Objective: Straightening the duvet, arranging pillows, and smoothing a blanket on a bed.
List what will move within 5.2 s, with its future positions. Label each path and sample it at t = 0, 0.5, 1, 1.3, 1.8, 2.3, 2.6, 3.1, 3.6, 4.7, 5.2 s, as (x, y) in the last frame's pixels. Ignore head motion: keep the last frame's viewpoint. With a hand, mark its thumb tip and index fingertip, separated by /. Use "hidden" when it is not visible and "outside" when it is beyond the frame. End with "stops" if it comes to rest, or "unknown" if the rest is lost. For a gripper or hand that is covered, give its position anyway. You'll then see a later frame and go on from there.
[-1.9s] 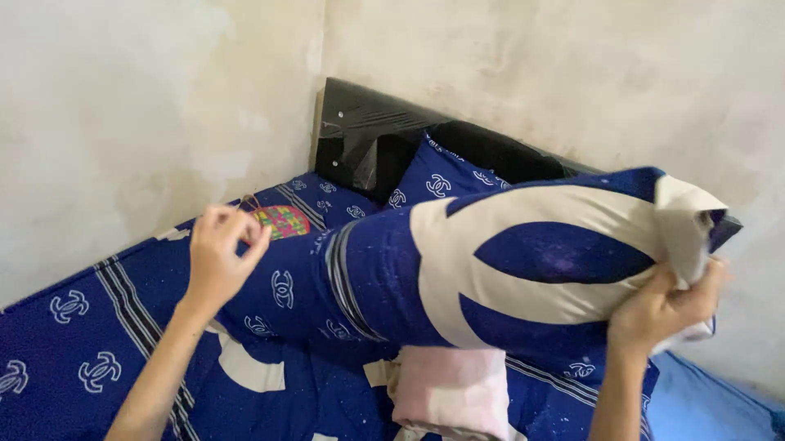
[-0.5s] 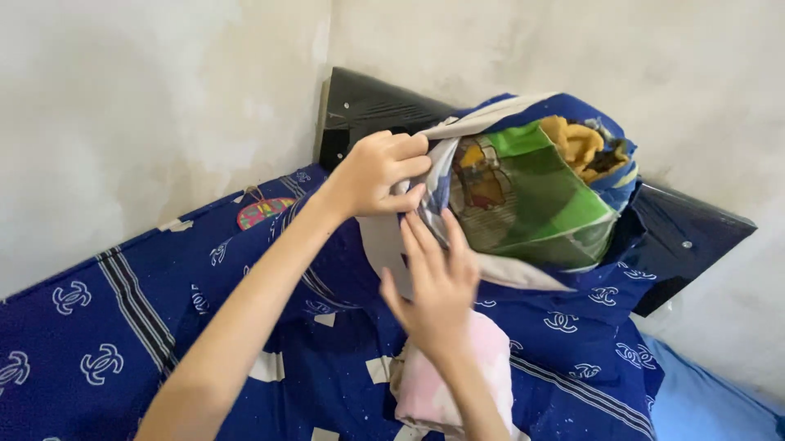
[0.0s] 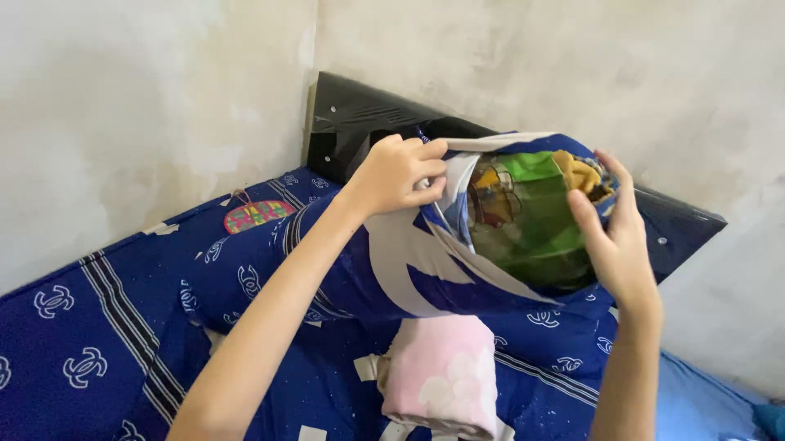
long bolster pillow in blue and white cover: (386, 251) (392, 264) (406, 299) (394, 304) (383, 313) (383, 315) (381, 313) (391, 318) (387, 312) (383, 319) (392, 317)
left hand: (441, 183)/(428, 178) (515, 212)/(495, 207) (399, 281)/(414, 222) (358, 316)/(376, 240) (332, 335)/(342, 267) (299, 340)/(310, 285) (423, 323)/(441, 254) (427, 340)/(427, 270) (434, 341)/(432, 272) (430, 346)/(425, 278) (390, 325)/(375, 272)
right hand: (562, 201)/(605, 152) (558, 228)/(611, 210) (601, 293)/(614, 303) (603, 330)/(609, 329) (597, 335)/(602, 328) (594, 352)/(575, 343) (597, 360)/(586, 345) (572, 334)/(602, 308) (534, 335)/(540, 314) (489, 296)/(497, 276) (486, 309)/(490, 291)

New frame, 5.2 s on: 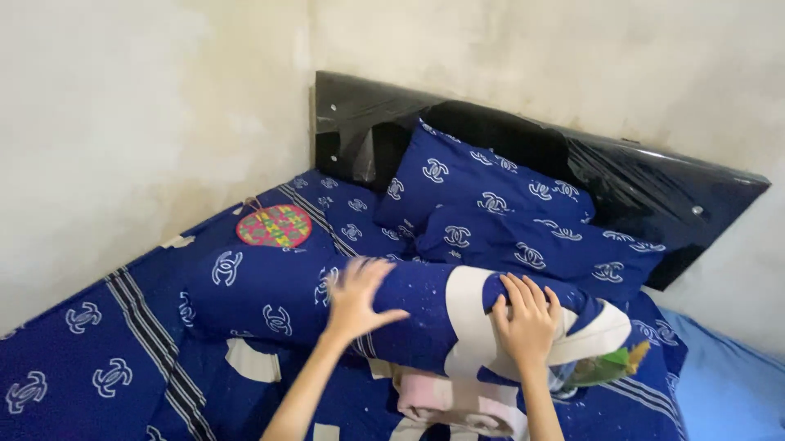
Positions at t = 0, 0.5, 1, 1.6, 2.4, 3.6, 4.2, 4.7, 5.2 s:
long bolster pillow in blue and white cover: (405, 312) (397, 326) (323, 362) (324, 364) (322, 362) (316, 352) stops
left hand: (404, 320)/(385, 267) (357, 329)/(333, 309) (290, 342)/(265, 359) (285, 336)/(266, 347) (285, 343)/(264, 358) (389, 298)/(381, 282) (386, 294)/(378, 278) (385, 294)/(377, 279) (378, 287)/(376, 280)
right hand: (502, 297)/(506, 278) (517, 340)/(512, 311) (452, 309)/(441, 292) (497, 326)/(516, 302) (530, 340)/(549, 319) (415, 332)/(414, 304) (416, 328)/(415, 301) (405, 318)/(409, 295) (404, 306)/(400, 280)

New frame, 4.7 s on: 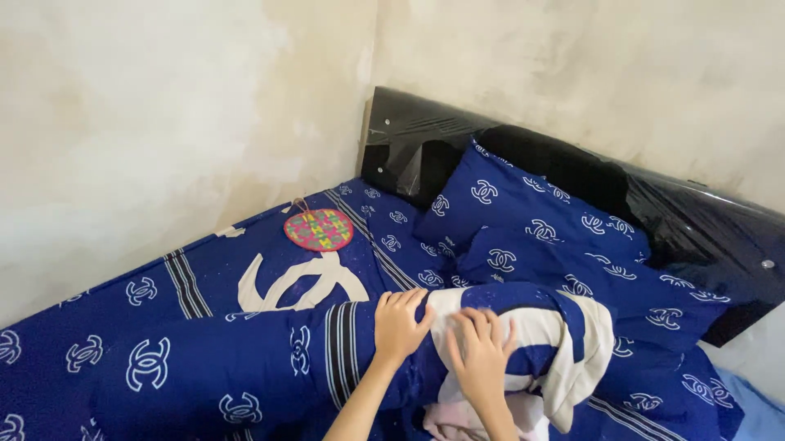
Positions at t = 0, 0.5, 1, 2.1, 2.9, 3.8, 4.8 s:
left hand: (431, 307)/(424, 292) (425, 299)/(423, 292) (424, 302)/(422, 293) (424, 305)/(423, 293) (423, 300)/(421, 294) (447, 328)/(427, 289) (446, 323)/(436, 294)
right hand: (451, 333)/(457, 311) (450, 322)/(449, 295) (555, 331)/(575, 313) (609, 300)/(610, 297) (521, 306)/(531, 287) (503, 326)/(534, 294) (503, 325)/(536, 304)

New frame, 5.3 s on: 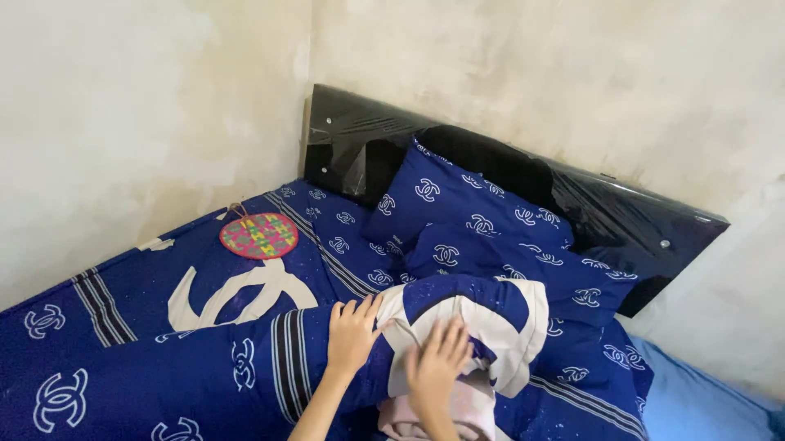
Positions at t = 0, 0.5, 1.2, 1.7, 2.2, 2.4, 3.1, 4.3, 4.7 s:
left hand: (390, 322)/(378, 293) (379, 316)/(375, 289) (386, 315)/(379, 297) (385, 312)/(382, 291) (387, 373)/(379, 296) (369, 347)/(380, 298) (374, 337)/(381, 303) (368, 366)/(379, 300) (367, 368)/(378, 299)
right hand: (414, 343)/(444, 318) (383, 310)/(386, 284) (390, 312)/(388, 287) (391, 310)/(391, 286) (388, 290)/(386, 273) (386, 290)/(385, 272) (383, 340)/(391, 313) (425, 345)/(438, 320) (420, 381)/(437, 354)

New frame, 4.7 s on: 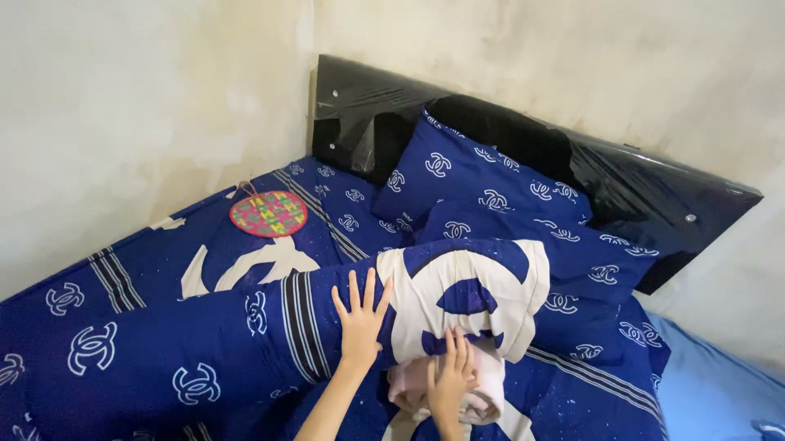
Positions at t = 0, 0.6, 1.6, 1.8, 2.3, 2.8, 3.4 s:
left hand: (379, 344)/(390, 277) (387, 350)/(392, 277) (385, 348)/(391, 280) (385, 347)/(391, 279) (386, 349)/(394, 287) (401, 346)/(395, 280) (401, 317)/(392, 255)
right hand: (433, 357)/(450, 331) (488, 293)/(495, 274) (416, 277)/(424, 248) (406, 305)/(426, 250) (409, 325)/(428, 266) (406, 326)/(429, 264) (408, 317)/(424, 261)

